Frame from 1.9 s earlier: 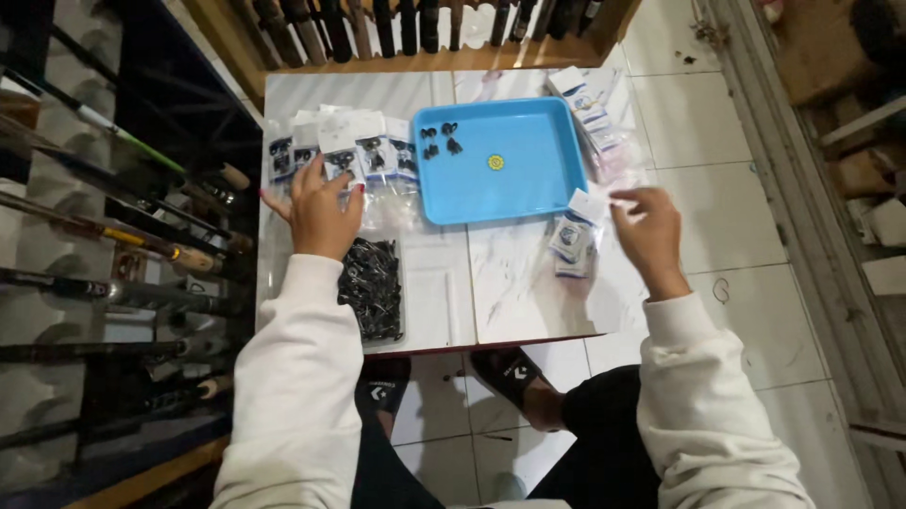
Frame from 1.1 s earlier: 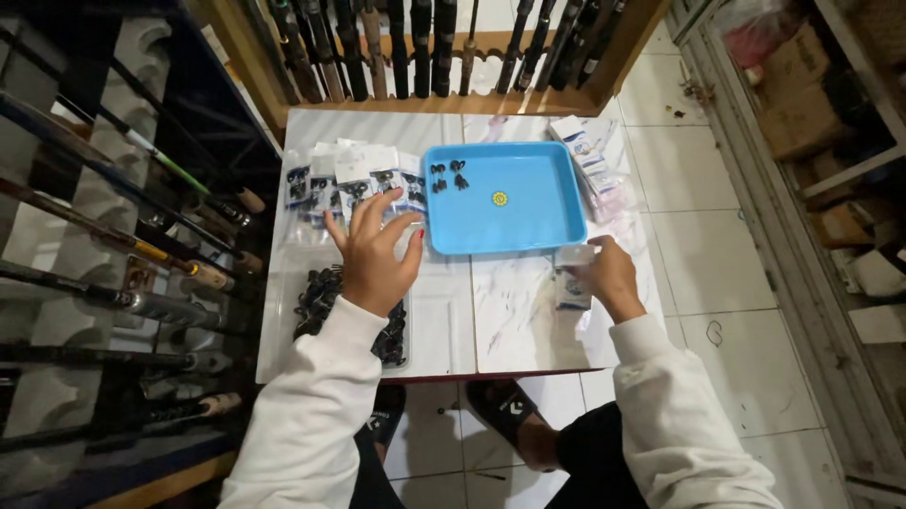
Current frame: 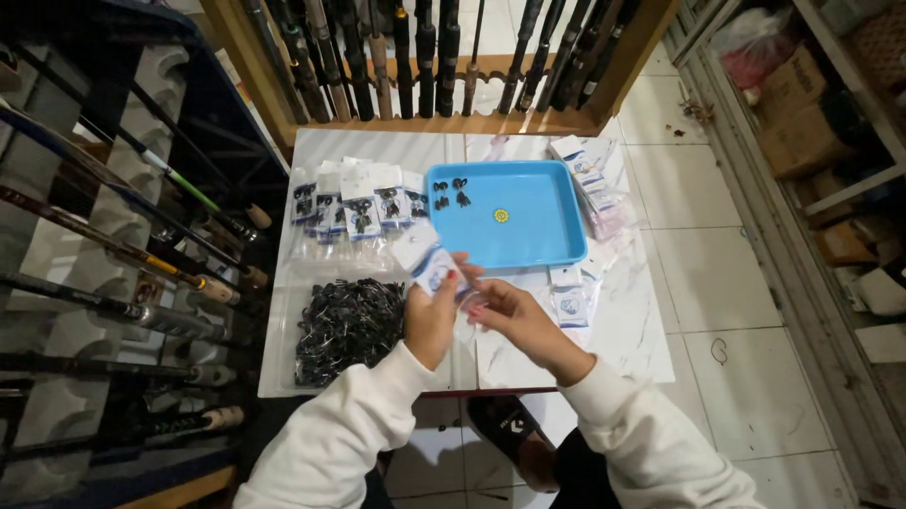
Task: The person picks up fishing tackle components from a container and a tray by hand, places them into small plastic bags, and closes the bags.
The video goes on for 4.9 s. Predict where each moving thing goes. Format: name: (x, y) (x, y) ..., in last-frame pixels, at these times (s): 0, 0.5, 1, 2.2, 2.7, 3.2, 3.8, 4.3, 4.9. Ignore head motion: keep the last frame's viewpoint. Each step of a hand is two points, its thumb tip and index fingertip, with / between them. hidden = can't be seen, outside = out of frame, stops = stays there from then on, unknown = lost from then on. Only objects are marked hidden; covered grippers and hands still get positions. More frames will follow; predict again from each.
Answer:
clear plastic bag with white and blue card: (435, 266) (395, 267) (400, 271) (361, 219) (345, 217) (340, 214) (378, 218) (388, 224) (400, 230)
small black rod guide ring: hidden hidden hidden hidden hidden (514, 242) (514, 224) (440, 236) (408, 231)
left hand: (447, 267)/(455, 253) (414, 265)/(413, 249) (422, 267)/(425, 253) (390, 220)/(375, 208) (379, 213)/(367, 205) (373, 216)/(365, 210) (388, 221)/(389, 212) (405, 237)/(407, 211) (400, 235)/(420, 218)
right hand: (472, 314)/(468, 299) (468, 299)/(469, 304) (470, 287)/(460, 292) (493, 230)/(493, 232) (466, 222)/(462, 199) (510, 246)/(509, 236) (516, 229)/(521, 218) (467, 251)/(465, 243) (465, 259)/(433, 239)

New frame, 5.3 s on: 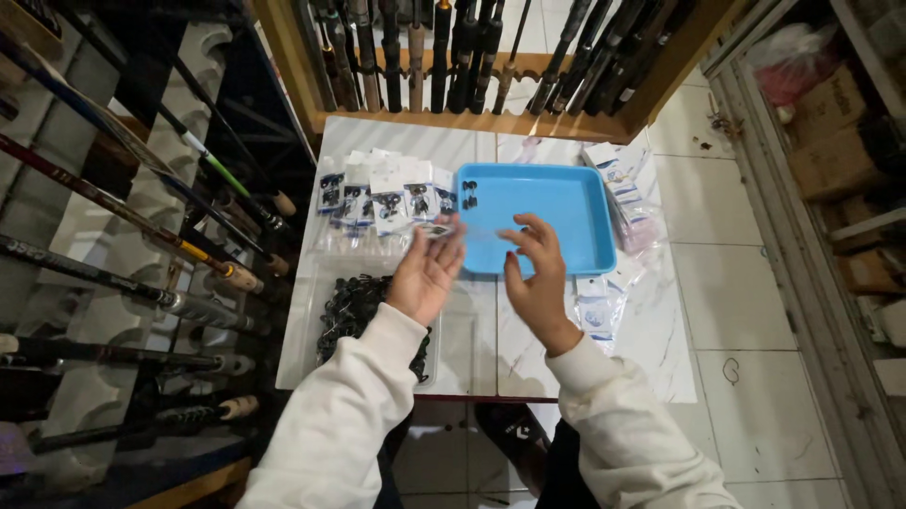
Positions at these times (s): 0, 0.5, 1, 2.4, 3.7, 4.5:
small black rod guide ring: hidden (529, 253) (543, 250) (522, 225) (485, 238) (443, 230)
small black rod guide ring: (520, 238) (520, 238) hidden hidden (504, 253) (491, 246)
small black rod guide ring: (519, 232) (519, 232) (519, 232) hidden hidden (506, 249)
left hand: (404, 227)/(433, 217) (399, 220)/(425, 221) (395, 221)/(420, 220) (406, 223)/(429, 217) (448, 244)/(438, 212) (457, 249)/(447, 210)
right hand: (517, 249)/(506, 228) (521, 258)/(528, 253) (532, 247)/(536, 243) (521, 245)/(518, 245) (515, 253)/(511, 242) (527, 250)/(528, 236)

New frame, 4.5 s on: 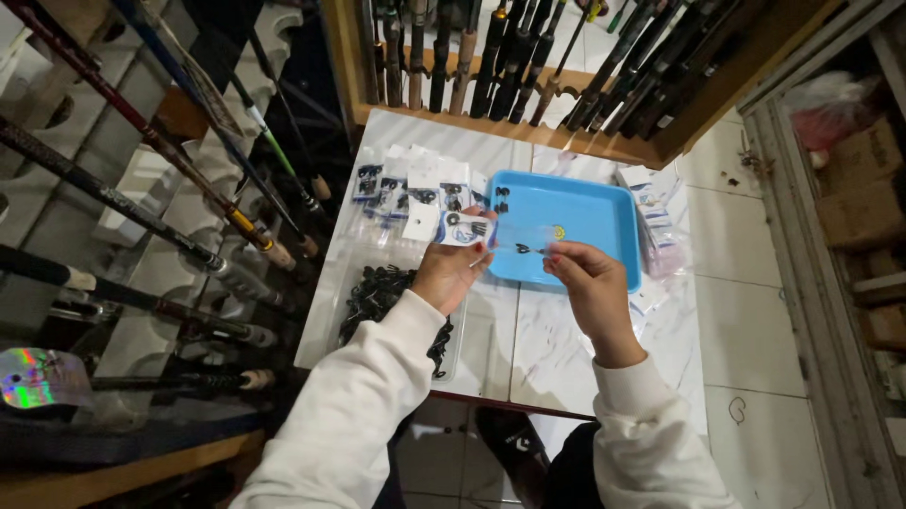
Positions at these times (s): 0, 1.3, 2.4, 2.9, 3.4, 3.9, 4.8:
clear plastic bag with white and blue card: (463, 229) (473, 234) (480, 240) stops
small black rod guide ring: (453, 219) (464, 224) (469, 225) (469, 225) (476, 230) stops
small black rod guide ring: (478, 228) (487, 234) (479, 246) (473, 241) stops
small black rod guide ring: (522, 249) (491, 237) (495, 237) (495, 236) (498, 243) stops
small black rod guide ring: (545, 252) (533, 242) (514, 250) (504, 246) (496, 250) stops
left hand: (490, 248)/(483, 209) (490, 248)/(491, 218) (502, 268)/(495, 215) (500, 265)/(493, 214) (507, 272)/(504, 223) (507, 270)/(506, 224) (513, 276)/(511, 223)
right hand: (558, 257)/(560, 244) (559, 259)/(565, 253) (546, 262)/(540, 249) (540, 274)/(538, 252) (519, 282)/(514, 254) (523, 280)/(521, 255) (515, 280)/(517, 249)

